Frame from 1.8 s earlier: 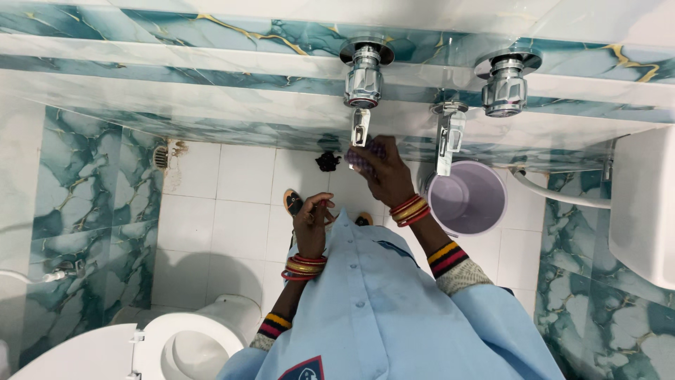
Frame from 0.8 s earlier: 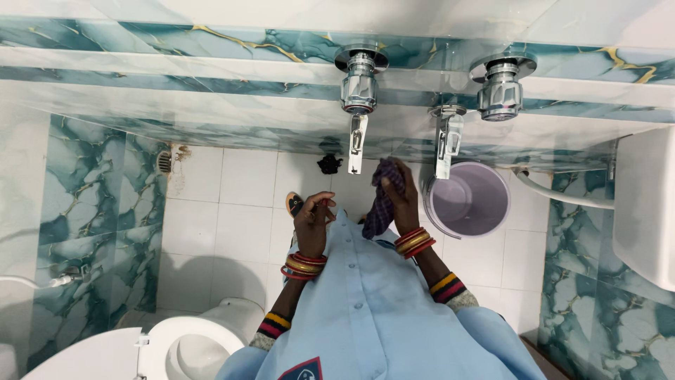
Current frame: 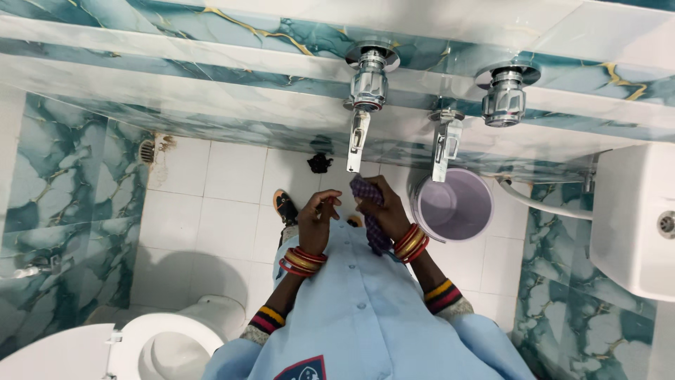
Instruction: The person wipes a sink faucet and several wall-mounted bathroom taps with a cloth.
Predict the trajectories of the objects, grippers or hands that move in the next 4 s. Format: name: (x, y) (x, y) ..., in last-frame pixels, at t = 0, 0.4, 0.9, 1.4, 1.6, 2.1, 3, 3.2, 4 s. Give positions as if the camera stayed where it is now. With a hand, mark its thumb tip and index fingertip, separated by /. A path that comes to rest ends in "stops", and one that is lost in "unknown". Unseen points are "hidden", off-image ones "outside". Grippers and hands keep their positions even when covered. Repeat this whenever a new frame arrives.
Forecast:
purple checked cloth: (369, 203) (294, 198) (368, 125) (360, 182) (361, 175) (349, 176) (362, 171) (358, 189) (347, 74)
left hand: (328, 199)/(336, 193) (292, 204)/(297, 196) (231, 184)/(236, 176) (224, 177)/(230, 168) (227, 170)/(233, 163) (221, 175)/(230, 169) (231, 177)/(239, 171) (234, 175)/(242, 169) (237, 166)/(243, 158)
right hand: (359, 202)/(365, 183) (297, 205)/(291, 173) (334, 148)/(341, 144) (325, 193)/(318, 190) (328, 178)/(329, 169) (346, 181)/(361, 162) (386, 146)/(392, 130) (362, 159)/(371, 137) (333, 92)/(346, 71)

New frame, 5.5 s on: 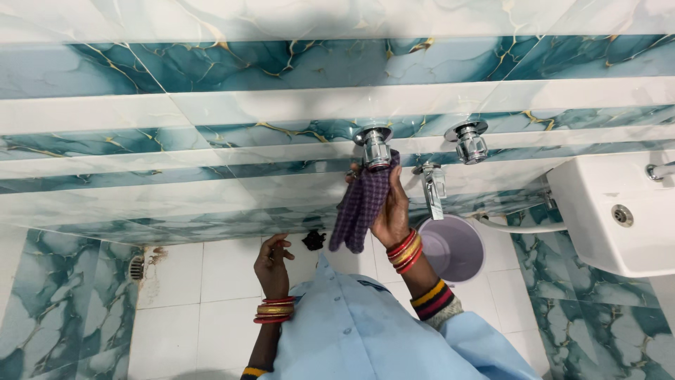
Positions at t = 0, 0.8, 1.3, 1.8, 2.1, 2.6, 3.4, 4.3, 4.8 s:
purple checked cloth: (361, 203) (381, 158) (375, 201) (365, 166) (382, 200) (359, 190) (376, 196) outside outside
left hand: (279, 243)/(285, 234) (269, 248)/(275, 240) (270, 246)/(274, 238) (269, 249)/(274, 241) (267, 246)/(273, 238) (278, 247)/(282, 239) (304, 332)/(305, 323) outside outside
right hand: (402, 170)/(368, 159) (365, 180)/(390, 147) (376, 183)/(397, 173) (362, 178)/(361, 154) (387, 186)/(406, 172) (371, 165)/(392, 155) (383, 185)/(409, 159) outside outside

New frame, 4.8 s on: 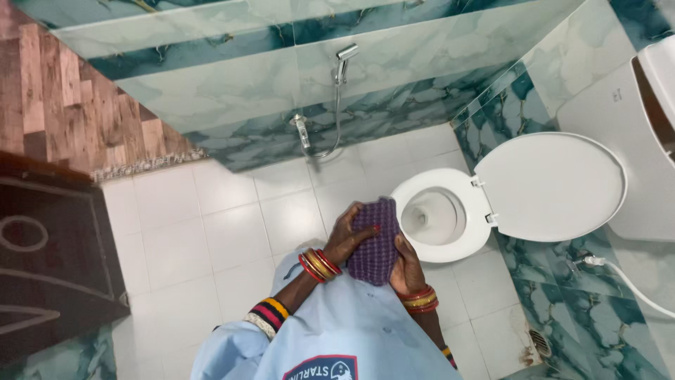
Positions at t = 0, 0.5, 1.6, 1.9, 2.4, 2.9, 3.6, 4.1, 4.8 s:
purple checked cloth: (374, 241) (379, 177) (390, 58) (378, 33) (406, 37) (379, 48) (389, 39) (397, 37) (408, 49)
chrome bidet sprayer with hose: (344, 60) (344, 60) (363, 68) (369, 73) (378, 82) (369, 93) (367, 88) (368, 83) (364, 77)
left hand: (379, 234)/(377, 216) (338, 152)/(337, 146) (366, 65)/(363, 54) (370, 75)/(372, 62) (381, 81)/(379, 75) (383, 86)/(372, 88) (377, 80)/(372, 67) (377, 78)/(372, 64) (372, 69)/(374, 73)
right hand: (398, 236)/(387, 221) (394, 169)/(380, 162) (397, 64)/(396, 52) (371, 43)/(384, 36) (425, 24)/(411, 27) (397, 37)/(392, 61) (400, 38)/(395, 46) (406, 35)/(395, 41) (434, 41)/(411, 36)

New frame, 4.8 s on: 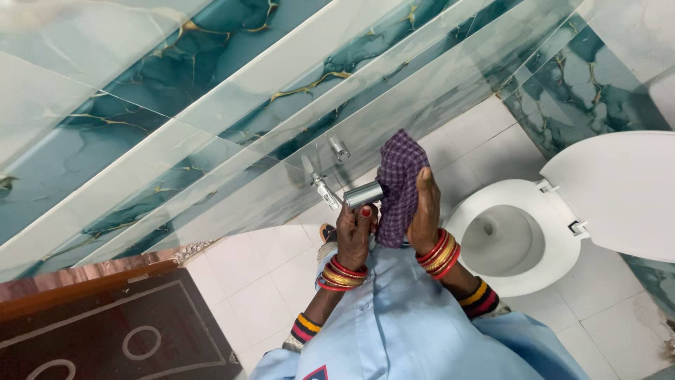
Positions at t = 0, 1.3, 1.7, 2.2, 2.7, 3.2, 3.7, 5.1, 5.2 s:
purple checked cloth: (400, 184) (370, 201) (370, 208) (350, 224) (352, 230) (348, 219) (364, 210) (346, 228) (339, 232)
chrome bidet sprayer with hose: (362, 196) (324, 202) (297, 200) (298, 212) (275, 214) (259, 214) (308, 173) (289, 216) (260, 223)
left hand: (366, 207)/(371, 194) (302, 209)/(342, 209) (268, 210)/(314, 188) (267, 232)/(313, 205) (238, 229)/(292, 213) (224, 225)/(278, 211) (274, 205)/(304, 168) (318, 225)/(312, 194) (285, 231)/(282, 205)
right hand: (430, 171)/(400, 157) (365, 215)/(372, 191) (371, 214)/(360, 206) (339, 252)/(341, 233) (337, 248)/(333, 229) (332, 252)/(325, 232) (341, 216)/(347, 210) (328, 256)/(316, 213) (319, 263)/(319, 234)

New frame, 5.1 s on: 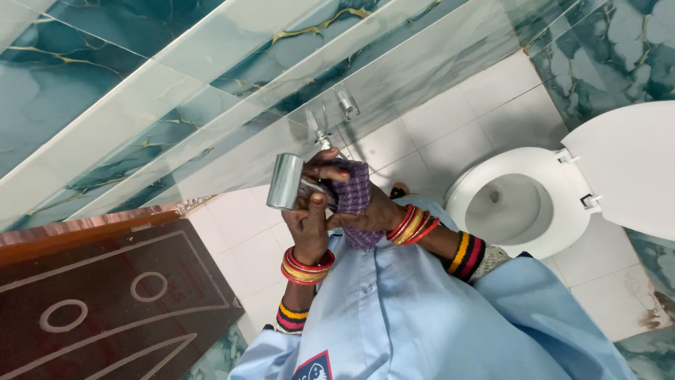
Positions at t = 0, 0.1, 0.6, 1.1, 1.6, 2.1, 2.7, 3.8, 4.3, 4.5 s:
purple checked cloth: (353, 196) (345, 198) (365, 175) (331, 221) (343, 201) (307, 221) (342, 180) (340, 158) (332, 183) (324, 219)
chrome bidet sprayer with hose: (292, 183) (260, 190) (187, 223) (187, 235) (124, 313) (289, 225) (260, 263) (272, 283) (281, 275) (284, 273)
left hand: (324, 195)/(318, 159) (287, 200)/(285, 170) (208, 225)/(200, 196) (202, 242)/(203, 214) (116, 311)/(121, 293) (297, 227)/(294, 228) (271, 264)/(273, 270) (284, 277)/(284, 285) (293, 276)/(294, 282) (295, 275)/(295, 280)
right hand: (334, 227)/(321, 179) (322, 229)/(323, 200) (347, 191)/(350, 174) (327, 229)/(333, 224) (339, 207)/(340, 197) (306, 227)/(305, 216) (339, 185)/(332, 179) (335, 162)/(337, 159) (324, 178)/(326, 177) (317, 223)/(320, 224)

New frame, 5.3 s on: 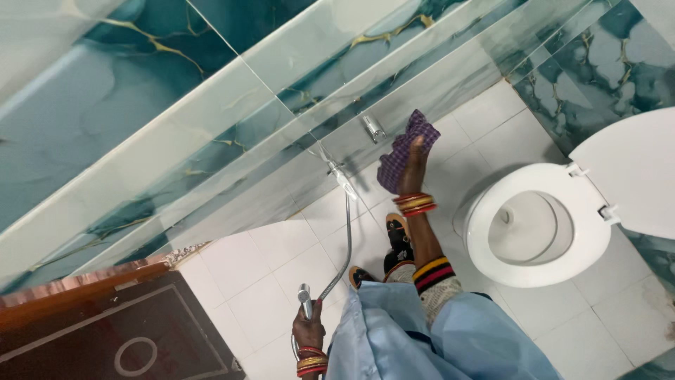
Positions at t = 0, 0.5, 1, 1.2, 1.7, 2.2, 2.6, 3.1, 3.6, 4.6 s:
purple checked cloth: (406, 151) (370, 144) (375, 155) (373, 146) (372, 147) (391, 164) (371, 149) (413, 186) (374, 155) (357, 174)
chrome bidet sprayer with hose: (305, 299) (312, 255) (318, 227) (301, 234) (290, 244) (306, 253) (315, 257) (329, 249) stops
left hand: (319, 300)/(319, 306) (329, 257)/(328, 262) (333, 235)/(326, 238) (318, 238)/(313, 241) (308, 251)/(303, 255) (324, 260)/(320, 263) (334, 262)/(330, 265) (348, 255)/(342, 257) (353, 251)/(346, 251) (348, 254)/(344, 257)
right hand: (412, 142)/(405, 138) (373, 133)/(394, 118) (398, 119)/(377, 129) (396, 126)/(389, 133) (393, 120)/(382, 125) (415, 143)/(404, 147) (366, 146)/(389, 131) (405, 162)/(424, 145) (381, 121)/(396, 120) (372, 167)/(365, 157)

